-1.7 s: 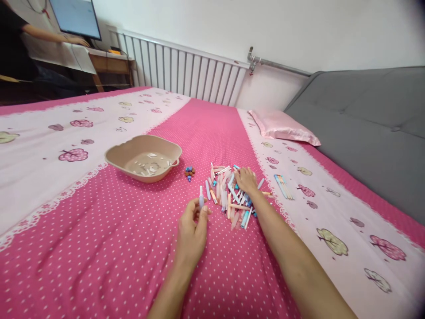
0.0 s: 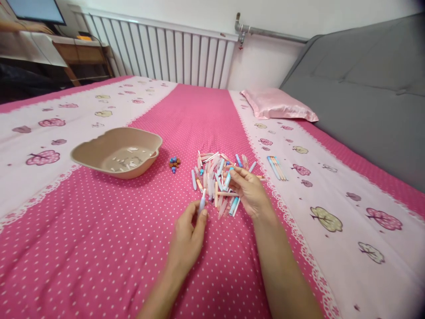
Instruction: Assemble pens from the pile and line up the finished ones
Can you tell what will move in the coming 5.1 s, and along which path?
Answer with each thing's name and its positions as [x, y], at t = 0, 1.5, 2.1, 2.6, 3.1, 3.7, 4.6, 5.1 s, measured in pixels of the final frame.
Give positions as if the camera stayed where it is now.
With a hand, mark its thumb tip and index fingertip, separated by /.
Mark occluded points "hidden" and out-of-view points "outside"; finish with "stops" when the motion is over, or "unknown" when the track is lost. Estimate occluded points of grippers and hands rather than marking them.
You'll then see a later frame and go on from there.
light blue pen barrel with turquoise end: [228, 179] [213, 186] [211, 184] [209, 183] [208, 184] stops
right hand: [230, 170]/[228, 168] [214, 179]/[210, 173] [208, 194]/[206, 170] [206, 196]/[205, 169] [206, 197]/[203, 172] [204, 199]/[200, 176] [203, 199]/[198, 181] [204, 200]/[198, 182]

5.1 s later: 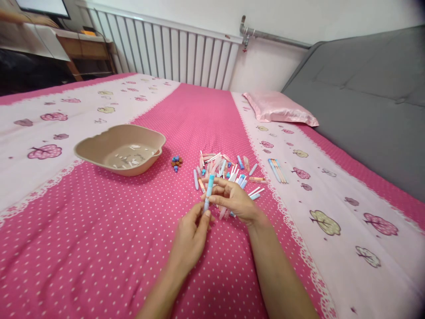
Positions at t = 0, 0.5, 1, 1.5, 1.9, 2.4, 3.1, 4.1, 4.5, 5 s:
lavender pen grip section with refill: [206, 206] [207, 207] [208, 208] [209, 211] [209, 211] [208, 216] [209, 215] [210, 216] [210, 219] [210, 222]
left hand: [210, 210]/[214, 213] [211, 211]/[215, 214] [213, 211]/[218, 219] [216, 212]/[219, 209] [213, 212]/[218, 210] [214, 211]/[220, 217] [216, 212]/[222, 213] [216, 213]/[221, 212] [216, 212]/[221, 214] [216, 212]/[221, 220]

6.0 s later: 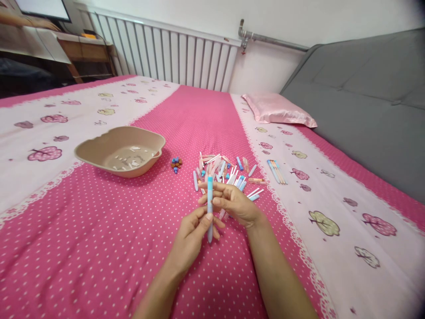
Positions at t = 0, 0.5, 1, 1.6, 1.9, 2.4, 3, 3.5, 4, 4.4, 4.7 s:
lavender pen grip section with refill: [210, 225] [212, 227] [209, 224] [206, 221] [204, 212] [207, 224] [207, 223] [204, 212] [205, 208] [211, 196] [211, 196]
light blue pen barrel with turquoise end: [210, 190] [212, 190] [211, 189] [208, 189] [208, 189] [210, 188] [210, 188] [208, 188] [214, 181] [224, 175] [224, 175]
left hand: [215, 212]/[222, 222] [217, 214]/[224, 217] [217, 212]/[220, 217] [216, 212]/[217, 213] [214, 212]/[214, 211] [212, 209]/[220, 213] [215, 213]/[218, 222] [210, 213]/[210, 225] [213, 212]/[208, 202] [210, 212]/[204, 204] [207, 210]/[204, 211]
right hand: [212, 202]/[199, 186] [213, 204]/[199, 187] [211, 203]/[200, 188] [207, 205]/[199, 190] [205, 206]/[198, 190] [209, 200]/[199, 185] [208, 204]/[199, 190] [203, 206]/[196, 192] [210, 188]/[205, 180] [220, 178]/[218, 172] [220, 177]/[219, 172]

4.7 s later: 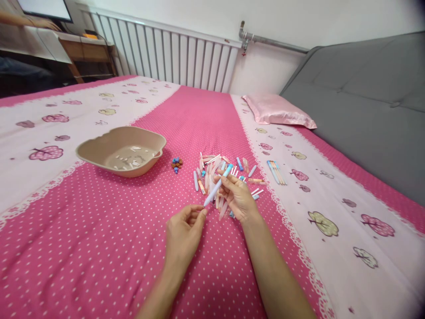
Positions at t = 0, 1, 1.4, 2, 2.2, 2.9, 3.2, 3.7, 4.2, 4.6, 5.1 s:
light blue pen barrel with turquoise end: [224, 175] [222, 174] [221, 174] [219, 173] stops
right hand: [220, 177]/[219, 173] [218, 178]/[215, 172] [215, 180]/[211, 174] [212, 184]/[209, 175] [211, 186]/[208, 175] [208, 191]/[204, 180] stops

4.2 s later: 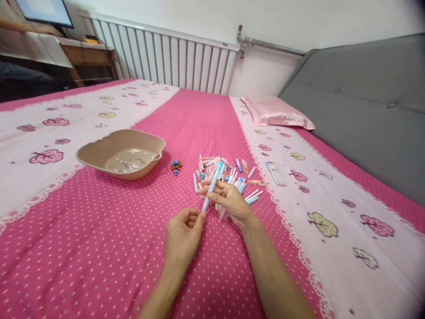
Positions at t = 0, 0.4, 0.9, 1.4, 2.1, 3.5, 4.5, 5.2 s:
light blue pen barrel with turquoise end: [217, 174] [217, 174] [216, 174] [216, 174] [215, 174] [208, 171] [208, 172] [212, 183]
left hand: [205, 212]/[203, 218] [205, 212]/[203, 218] [206, 213]/[203, 219] [206, 213]/[203, 218] [205, 212]/[203, 218] [205, 211]/[202, 214] [207, 211]/[202, 203] [217, 215]/[219, 218]
right hand: [206, 195]/[203, 183] [206, 195]/[202, 183] [206, 195]/[202, 184] [205, 195]/[202, 184] [205, 196]/[202, 184] [199, 208]/[193, 192] [202, 199]/[191, 201] [211, 190]/[202, 189]

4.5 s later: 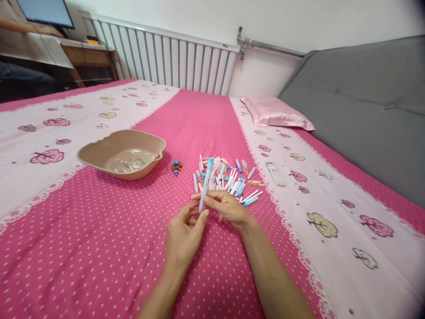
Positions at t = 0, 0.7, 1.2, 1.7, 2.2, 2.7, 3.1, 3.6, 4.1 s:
lavender pen grip section with refill: [203, 201] [210, 208] [209, 222] [212, 224] [211, 223] [206, 217] [190, 207] [191, 202] [219, 180]
light blue pen barrel with turquoise end: [209, 172] [212, 183] [210, 190] [214, 189] [211, 190] [201, 184] [176, 180] [177, 177] [220, 154]
left hand: [208, 211]/[203, 203] [217, 215]/[220, 218] [217, 217]/[219, 223] [218, 218]/[224, 223] [219, 219]/[221, 226] [214, 212]/[216, 214] [195, 203]/[193, 200] [198, 202]/[192, 196] [199, 212]/[185, 197]
right hand: [203, 199]/[192, 201] [211, 190]/[203, 189] [208, 197]/[204, 200] [211, 199]/[206, 209] [208, 202]/[204, 211] [203, 199]/[193, 203] [196, 223]/[192, 212] [196, 218]/[197, 216] [214, 182]/[217, 183]

